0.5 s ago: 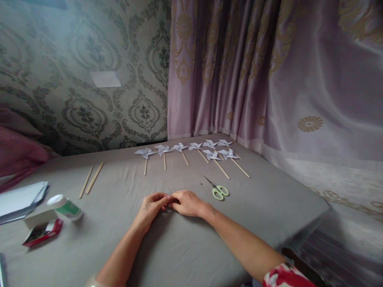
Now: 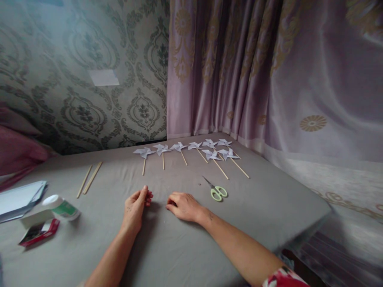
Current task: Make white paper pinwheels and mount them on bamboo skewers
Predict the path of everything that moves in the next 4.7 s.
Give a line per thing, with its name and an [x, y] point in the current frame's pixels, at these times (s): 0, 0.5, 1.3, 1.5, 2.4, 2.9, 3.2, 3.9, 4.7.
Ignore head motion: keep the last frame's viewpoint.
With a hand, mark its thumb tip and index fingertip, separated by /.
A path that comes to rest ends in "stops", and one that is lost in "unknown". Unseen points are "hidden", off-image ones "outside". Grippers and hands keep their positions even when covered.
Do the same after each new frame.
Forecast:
white paper square: [19, 199] [19, 199] [19, 199] [19, 199] [19, 199] [5, 204] [5, 204] [69, 196] [143, 188]
left hand: [150, 186]/[151, 194] [148, 187]/[145, 192] [13, 199]/[19, 200] outside/[3, 212] [20, 218]/[23, 209] [21, 215]/[19, 214] [19, 212]/[20, 214] unknown
right hand: [166, 208]/[168, 207] [168, 207]/[169, 210] [167, 211]/[172, 213] [168, 212]/[172, 213] [167, 211]/[173, 212] [167, 211]/[173, 212] [167, 211]/[172, 211] [165, 208]/[170, 212] [167, 197]/[168, 198]

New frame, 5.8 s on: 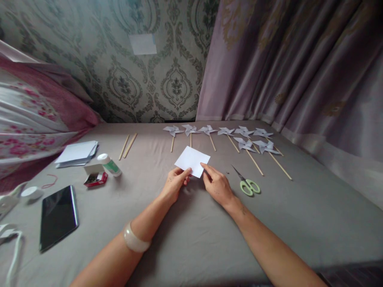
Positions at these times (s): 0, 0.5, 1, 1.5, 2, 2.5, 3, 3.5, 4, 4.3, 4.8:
green-handled scissors: [246, 182] [245, 182] [244, 181] [225, 164] [205, 181] stops
white paper square: [193, 162] [182, 155] [178, 152] [176, 151] [174, 149] [179, 150] [179, 150] [179, 151] [179, 150] [179, 150] [184, 153]
left hand: [194, 169]/[191, 173] [187, 164]/[183, 168] [184, 163]/[181, 167] [182, 162]/[180, 167] [180, 162]/[178, 165] [184, 163]/[182, 164] [184, 163]/[182, 165] [184, 163]/[183, 164] [184, 163]/[183, 165] [184, 163]/[183, 166] [189, 165]/[186, 170]
right hand: [206, 173]/[199, 164] [244, 184]/[254, 190] [245, 186]/[254, 193] [220, 168]/[223, 174] [202, 184]/[200, 193] [193, 192]/[199, 195] [193, 194]/[202, 196] [193, 195]/[202, 195] [192, 193]/[204, 196] [191, 194]/[203, 197] [193, 192]/[202, 194]

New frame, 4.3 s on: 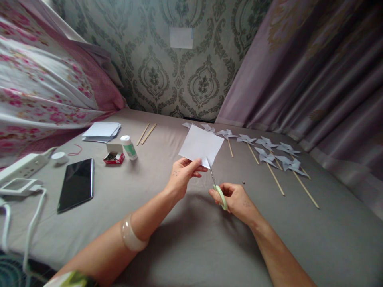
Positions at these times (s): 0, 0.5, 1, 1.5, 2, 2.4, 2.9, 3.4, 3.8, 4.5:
green-handled scissors: [216, 186] [217, 185] [217, 185] [217, 185] [221, 181] [245, 171] [239, 172] [244, 171] [239, 171] [218, 186]
white paper square: [202, 146] [206, 149] [206, 150] [206, 149] [193, 149] [215, 172] [214, 170] [220, 162] [219, 158] [192, 152]
left hand: [204, 160]/[201, 162] [209, 163]/[204, 168] [208, 163]/[203, 167] [208, 163]/[204, 167] [195, 160]/[190, 160] [204, 177]/[206, 174] [205, 167]/[202, 168] [221, 179]/[214, 181] [217, 175]/[209, 178] [200, 160]/[193, 162]
right hand: [206, 193]/[217, 200] [207, 192]/[216, 196] [207, 192]/[218, 197] [206, 191]/[217, 197] [212, 183]/[216, 188] [229, 173]/[236, 176] [225, 177]/[232, 175] [228, 173]/[236, 174] [225, 173]/[231, 174] [213, 192]/[219, 195]

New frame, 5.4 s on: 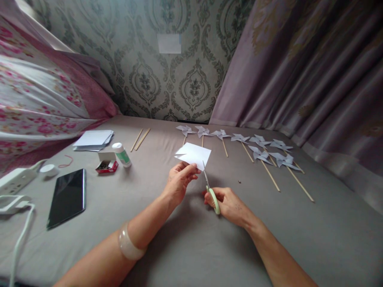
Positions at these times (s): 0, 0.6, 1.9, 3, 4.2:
white paper square: [193, 156] [195, 154] [195, 152] [198, 150] [196, 154]

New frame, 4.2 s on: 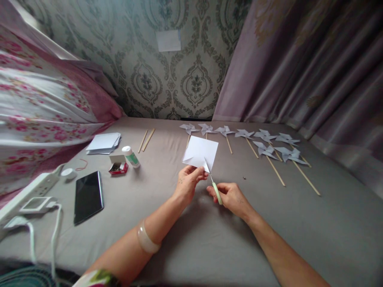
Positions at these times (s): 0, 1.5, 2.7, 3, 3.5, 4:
green-handled scissors: [214, 183] [213, 182] [241, 167] [242, 166] [242, 169] [240, 171]
white paper square: [200, 154] [200, 154] [213, 167] [215, 168] [216, 166] [220, 156]
left hand: [206, 168]/[203, 170] [206, 168]/[201, 171] [207, 174]/[207, 175] [206, 175]/[207, 174] [208, 171]/[207, 172] [219, 176]/[216, 177]
right hand: [206, 189]/[215, 200] [206, 189]/[213, 200] [229, 172]/[231, 177] [230, 172]/[235, 180] [229, 176]/[236, 180] [227, 171]/[230, 178]

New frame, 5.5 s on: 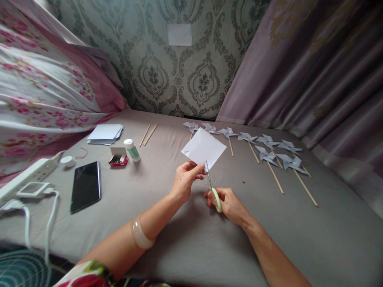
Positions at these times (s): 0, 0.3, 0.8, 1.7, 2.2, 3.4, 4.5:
white paper square: [203, 149] [203, 149] [202, 149] [202, 149] [202, 148] [209, 153] [200, 159]
left hand: [205, 165]/[202, 169] [206, 165]/[202, 169] [206, 165]/[202, 170] [205, 165]/[202, 168] [206, 164]/[203, 168] [203, 161]/[201, 163] [193, 160]/[191, 158]
right hand: [207, 192]/[210, 206] [206, 193]/[211, 205] [204, 193]/[211, 203] [203, 192]/[213, 203] [204, 192]/[214, 204] [208, 190]/[217, 202] [208, 199]/[214, 207]

